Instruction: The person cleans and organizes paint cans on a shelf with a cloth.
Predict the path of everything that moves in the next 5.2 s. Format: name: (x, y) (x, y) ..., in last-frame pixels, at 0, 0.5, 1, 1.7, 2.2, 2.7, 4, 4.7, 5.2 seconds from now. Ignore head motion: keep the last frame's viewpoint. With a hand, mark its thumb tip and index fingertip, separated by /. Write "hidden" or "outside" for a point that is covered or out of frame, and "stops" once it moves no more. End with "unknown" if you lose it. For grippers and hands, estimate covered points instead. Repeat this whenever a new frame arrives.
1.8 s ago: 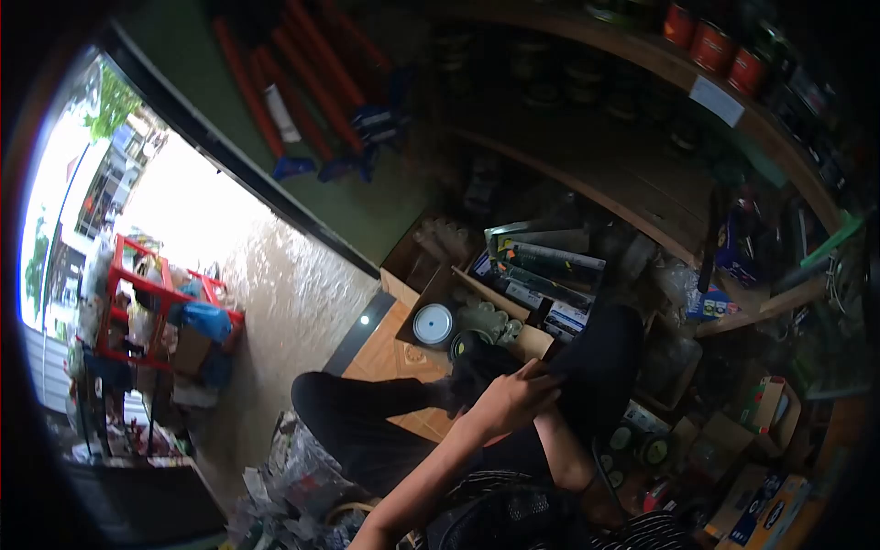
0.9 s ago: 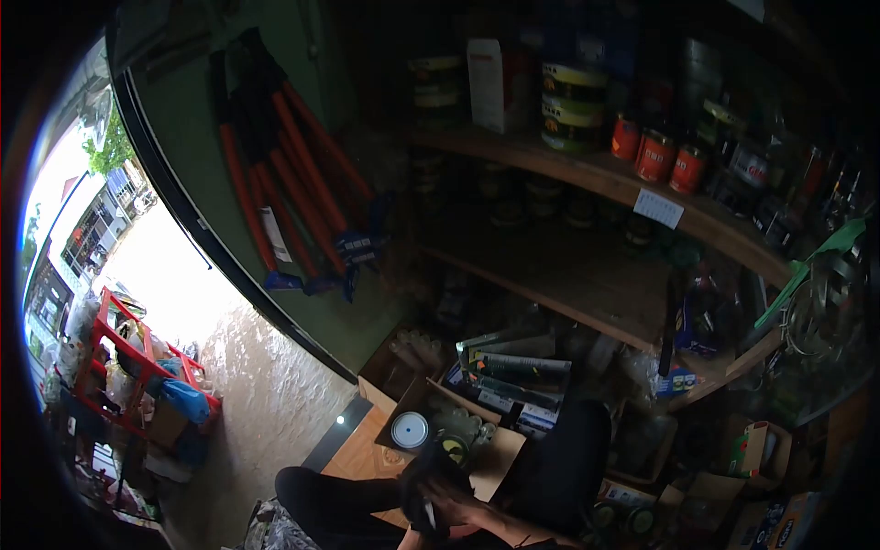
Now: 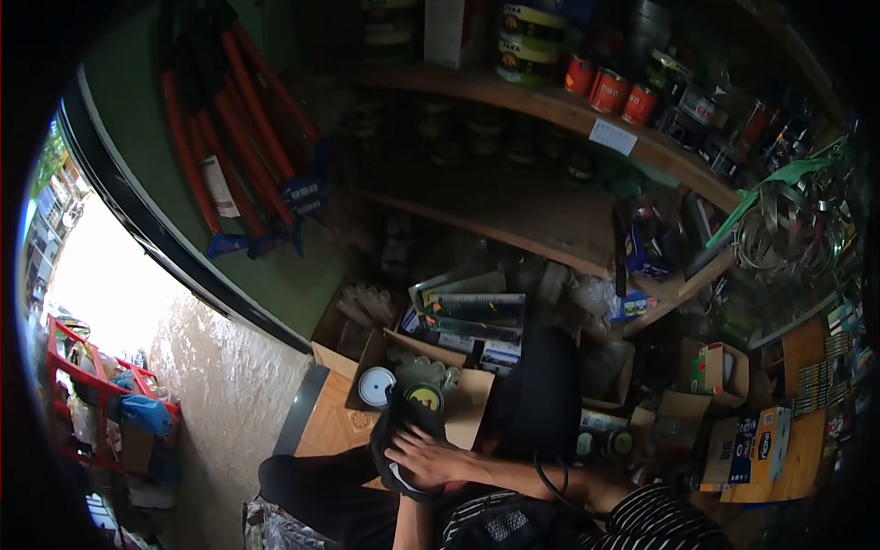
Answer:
black cloth: (403, 429) (403, 433) (385, 439) (397, 441) (401, 444) (403, 448) (395, 445) (389, 425) (384, 410)
left hand: (410, 413)/(411, 396) (418, 418)/(416, 399) (405, 422)/(403, 404) (415, 423)/(410, 405) (423, 427)/(415, 411) (426, 429)/(416, 414) (407, 412)/(410, 417) (403, 389)/(402, 385) (401, 390)/(393, 380)
right hand: (408, 472)/(383, 450) (395, 457)/(402, 416) (398, 484)/(388, 435) (388, 525)/(378, 514) (438, 423)/(442, 427) (434, 431)/(435, 429) (439, 328)/(443, 332) (366, 113)/(382, 88) (407, 165)/(442, 144)

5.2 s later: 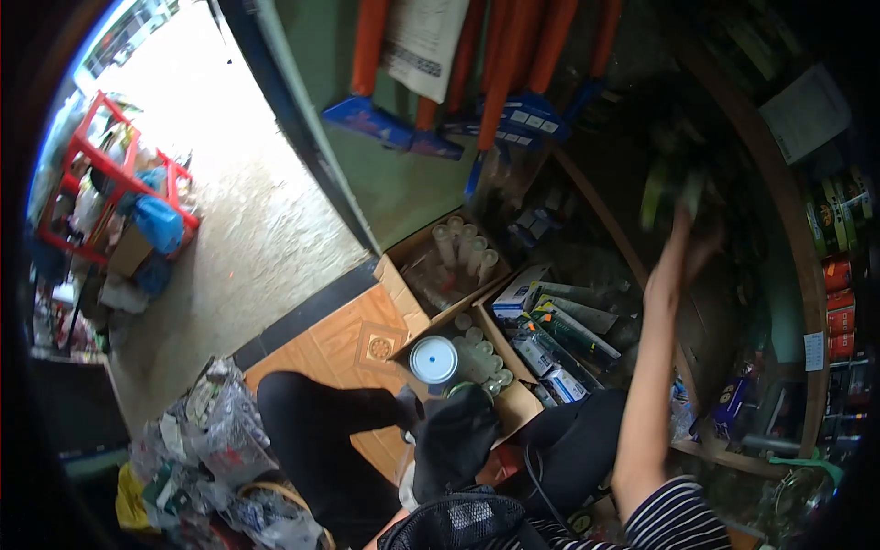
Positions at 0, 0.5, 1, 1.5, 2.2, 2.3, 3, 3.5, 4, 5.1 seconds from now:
black cloth: (454, 440) (432, 532) (399, 510) (368, 481) (363, 403) (354, 408) (420, 439) outside (403, 523) (414, 440)
green and yellow PAKA paint can: (671, 192) (460, 504) (435, 492) (392, 460) (390, 350) (384, 366) (407, 506) outside (438, 501) (441, 403)
left hand: (486, 433)/(481, 411) (468, 500)/(468, 475) (442, 500)/(444, 465) (405, 461)/(406, 436) (350, 352)/(385, 340) (346, 359)/(376, 351) (431, 478)/(430, 446) (447, 535)/(457, 513) (437, 486)/(435, 461) (452, 405)/(437, 384)
right hand: (676, 205)/(708, 204) (456, 523)/(495, 466) (418, 516)/(449, 471) (378, 490)/(402, 438) (376, 383)/(404, 314) (373, 396)/(394, 326) (386, 538)/(388, 516) outside (453, 546)/(458, 491) (449, 391)/(467, 368)

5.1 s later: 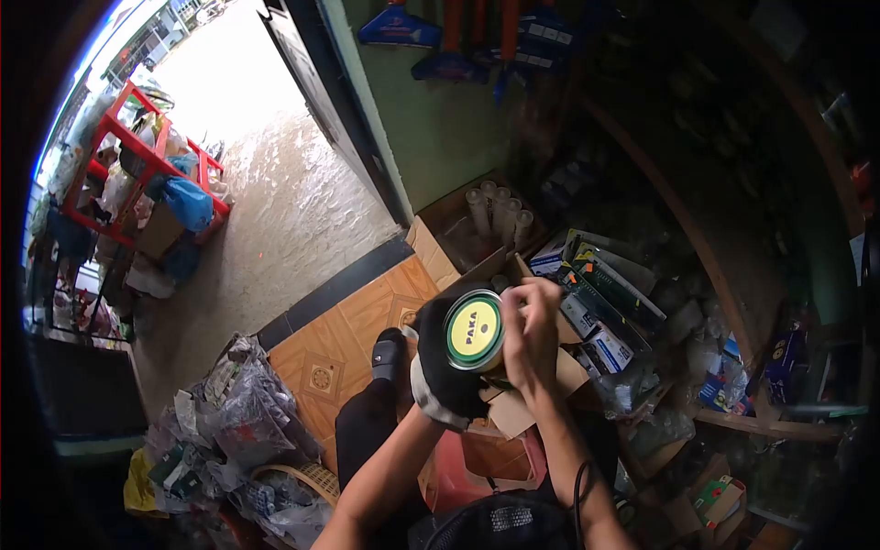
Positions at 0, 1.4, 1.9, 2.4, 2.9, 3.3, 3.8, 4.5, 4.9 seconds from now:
black cloth: (443, 378) (465, 357) (463, 345) (453, 337) (450, 339) (447, 331) (550, 372) (509, 336) (478, 334)
green and yellow PAKA paint can: (476, 331) (513, 311) (510, 310) (502, 315) (499, 325) (514, 333) hidden hidden hidden
left hand: (488, 335)/(472, 305) (495, 321)/(494, 297) (512, 321)/(491, 288) (494, 304)/(484, 277) (466, 297)/(480, 284) (482, 304)/(473, 302) (546, 325)/(558, 289) (508, 331)/(503, 298) (506, 326)/(502, 295)
right hand: (485, 310)/(506, 293) (502, 342)/(523, 283) (493, 331)/(525, 285) (509, 328)/(533, 281) (510, 327)/(532, 279) (549, 323)/(513, 283) (493, 347)/(526, 289) (505, 339)/(529, 313) (485, 338)/(508, 327)

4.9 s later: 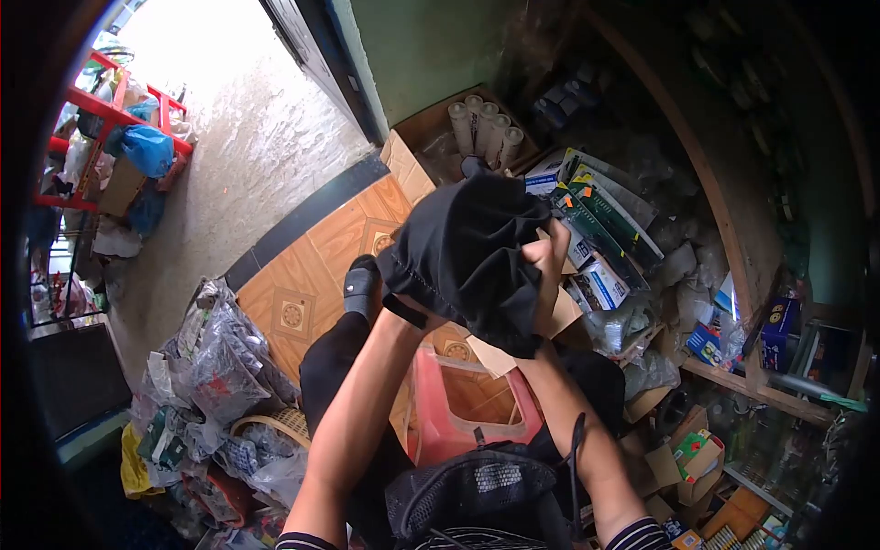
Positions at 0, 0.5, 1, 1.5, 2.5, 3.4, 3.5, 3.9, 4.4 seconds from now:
black cloth: (470, 258) (445, 257) (481, 332) (525, 277) (530, 255) (531, 264) (538, 259) (531, 268) (569, 242)
green and yellow PAKA paint can: hidden hidden (471, 230) (468, 274) (464, 254) (472, 261) (481, 276) (480, 267) (497, 284)
left hand: (505, 249)/(500, 211) (469, 253)/(459, 205) (407, 220)/(463, 216) (439, 233)/(500, 224) (430, 211)/(480, 199) (413, 214)/(475, 218) (427, 224)/(482, 224) (428, 222)/(458, 222) (433, 256)/(490, 231)
right hand: (479, 263)/(509, 249) (467, 271)/(505, 225) (481, 347)/(500, 307) (517, 271)/(531, 209) (519, 249)/(526, 225) (513, 264)/(529, 239) (519, 251)/(537, 232) (516, 242)/(532, 206) (566, 230)/(592, 190)

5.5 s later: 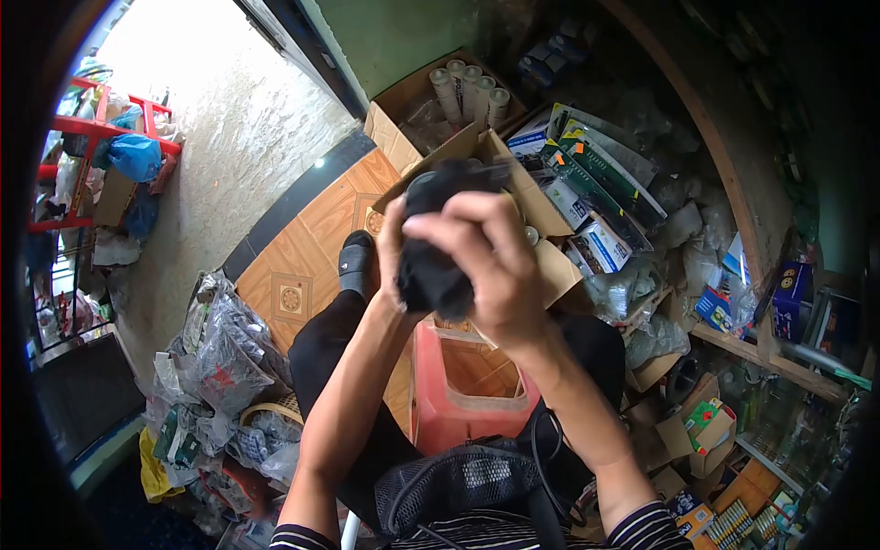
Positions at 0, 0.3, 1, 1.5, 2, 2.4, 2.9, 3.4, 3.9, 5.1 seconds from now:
black cloth: (443, 254) (467, 242) (400, 325) (533, 257) (624, 219) (598, 209) (507, 246) (497, 303) (493, 250) (413, 151)
green and yellow PAKA paint can: (430, 238) (420, 235) (317, 194) (367, 188) stops
left hand: (393, 196)/(452, 177) (389, 193)/(436, 175) (313, 173)/(298, 168) (383, 197)/(370, 171) (388, 201)/(370, 166) (311, 204)/(305, 202) (462, 231)/(475, 203) (496, 263)/(500, 253) (525, 239)/(526, 226) (455, 123)/(462, 107)
right hand: (439, 255)/(424, 224) (459, 248)/(446, 216) (389, 320)/(371, 290) (561, 242)/(558, 240) (642, 199)/(632, 189) (586, 193)/(591, 177) (554, 245)/(564, 216) (542, 225)/(504, 213) (534, 231)/(515, 211) outside

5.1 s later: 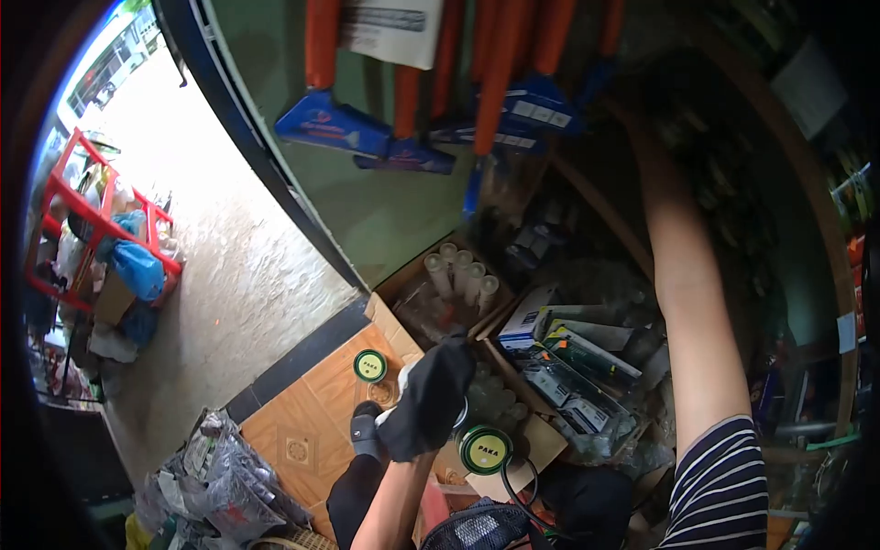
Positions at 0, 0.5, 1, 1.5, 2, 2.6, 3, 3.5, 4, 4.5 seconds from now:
black cloth: (429, 399) (468, 420) outside outside outside outside outside (426, 507) (446, 511) (480, 431)
green and yellow PAKA paint can: hidden (625, 347) outside outside outside outside outside (481, 499) (503, 504) (490, 499)
left hand: (462, 372)/(467, 357) (506, 417)/(500, 400) outside outside outside outside (452, 518)/(498, 504) (493, 495)/(477, 457) (494, 508)/(496, 464) (475, 466)/(492, 445)
right hand: (581, 90)/(595, 78) (600, 372)/(675, 299) outside outside/(607, 549) outside outside outside/(644, 516) (457, 527)/(511, 470) (487, 523)/(534, 457) (483, 529)/(527, 470)

